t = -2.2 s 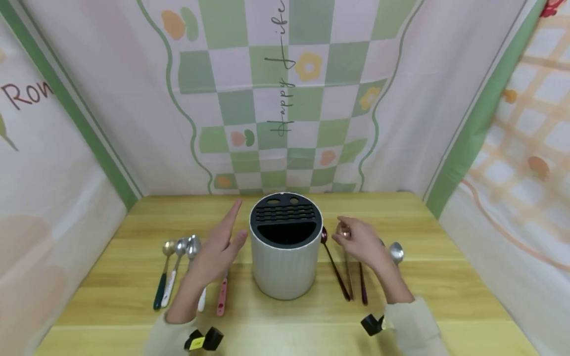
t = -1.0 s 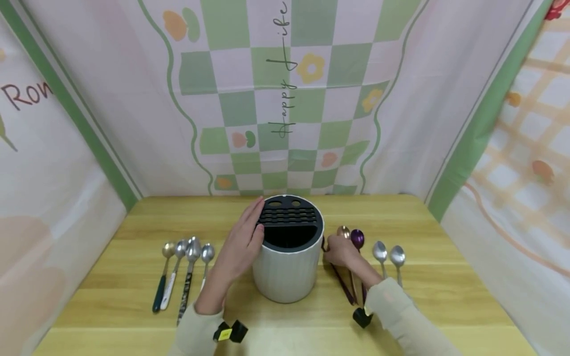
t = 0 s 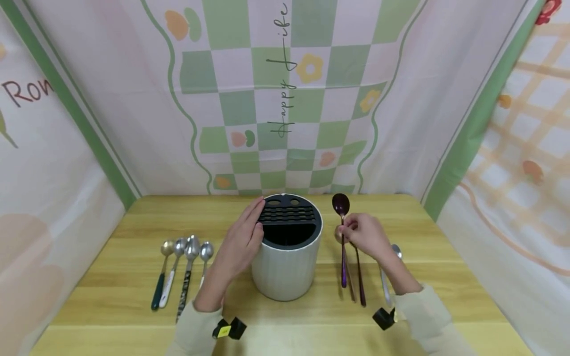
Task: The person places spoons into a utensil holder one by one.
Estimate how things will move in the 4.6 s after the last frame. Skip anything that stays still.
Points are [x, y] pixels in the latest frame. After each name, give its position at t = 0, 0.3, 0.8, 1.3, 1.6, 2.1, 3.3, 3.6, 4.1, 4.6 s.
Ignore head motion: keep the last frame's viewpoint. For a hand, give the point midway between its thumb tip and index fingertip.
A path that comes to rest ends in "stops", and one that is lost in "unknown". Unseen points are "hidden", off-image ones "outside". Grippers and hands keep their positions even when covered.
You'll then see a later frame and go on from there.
dark purple long-handled spoon: [343, 239] [344, 232] [345, 219] [342, 201] [335, 188] [313, 185] [286, 214] stops
right hand: [353, 231] [355, 223] [358, 209] [354, 193] [346, 181] [325, 182] [300, 218] [300, 218] [336, 213] [353, 240]

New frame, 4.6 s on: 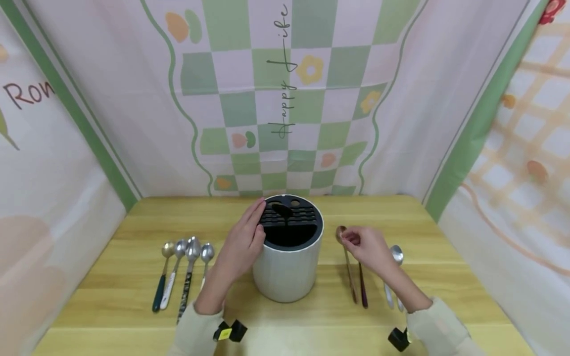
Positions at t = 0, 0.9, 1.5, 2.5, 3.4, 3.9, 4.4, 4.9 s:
copper long-handled spoon: [348, 265] [348, 263] [346, 256] [348, 236] [345, 212] [337, 192] [320, 182] [304, 198]
right hand: [354, 240] [361, 262] [358, 256] [360, 234] [357, 212] [348, 194] [331, 187] [314, 208]

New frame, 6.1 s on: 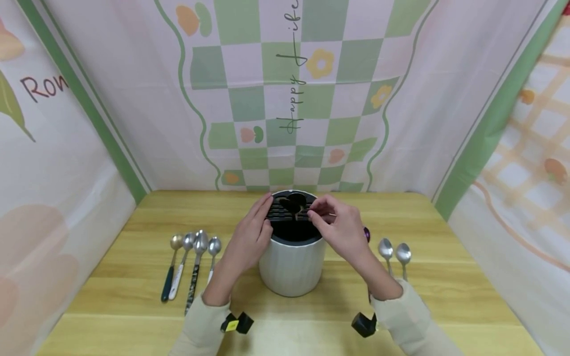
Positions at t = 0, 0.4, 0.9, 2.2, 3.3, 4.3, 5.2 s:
purple long-handled spoon: [367, 237] [367, 237] [367, 237] [370, 263] [370, 243] [364, 220] [349, 182]
right hand: [323, 212] [348, 211] [371, 228] [380, 261] [380, 236] [375, 214] [359, 181]

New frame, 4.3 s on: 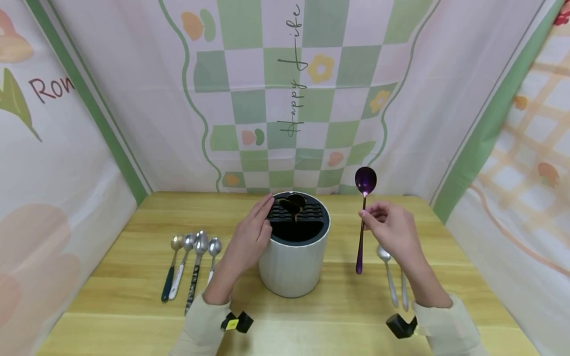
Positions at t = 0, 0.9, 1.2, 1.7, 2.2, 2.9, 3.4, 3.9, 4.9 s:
purple long-handled spoon: [362, 221] [348, 183] [340, 177] [320, 192] [310, 204] [306, 209] stops
right hand: [374, 216] [357, 182] [349, 177] [329, 196] [321, 210] [340, 209] [370, 224] [391, 247] [401, 274]

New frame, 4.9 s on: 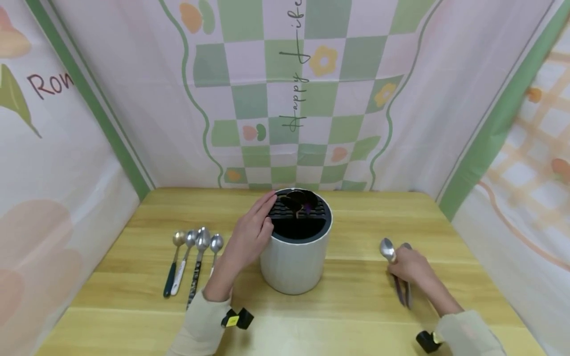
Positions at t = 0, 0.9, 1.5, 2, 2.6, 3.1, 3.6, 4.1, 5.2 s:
silver spoon: [395, 270] [394, 269] [390, 257] [387, 251] hidden [354, 201] [327, 202] [320, 204] hidden
right hand: [405, 273] [405, 266] [398, 253] [393, 237] [382, 218] [369, 197] [346, 199] [334, 207] [375, 216]

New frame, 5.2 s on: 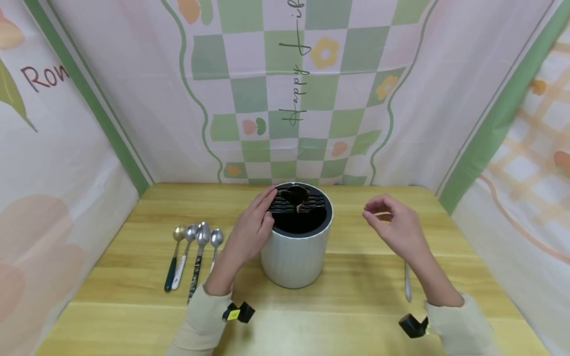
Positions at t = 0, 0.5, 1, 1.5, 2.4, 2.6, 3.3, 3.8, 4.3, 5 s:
silver spoon: [407, 272] [407, 272] [409, 269] [410, 271] [408, 263] [405, 255] [388, 241] hidden [356, 194] [315, 197]
right hand: [376, 211] [405, 236] [418, 266] [423, 272] [416, 256] [413, 249] [403, 223] [389, 207] [369, 192] [331, 200]

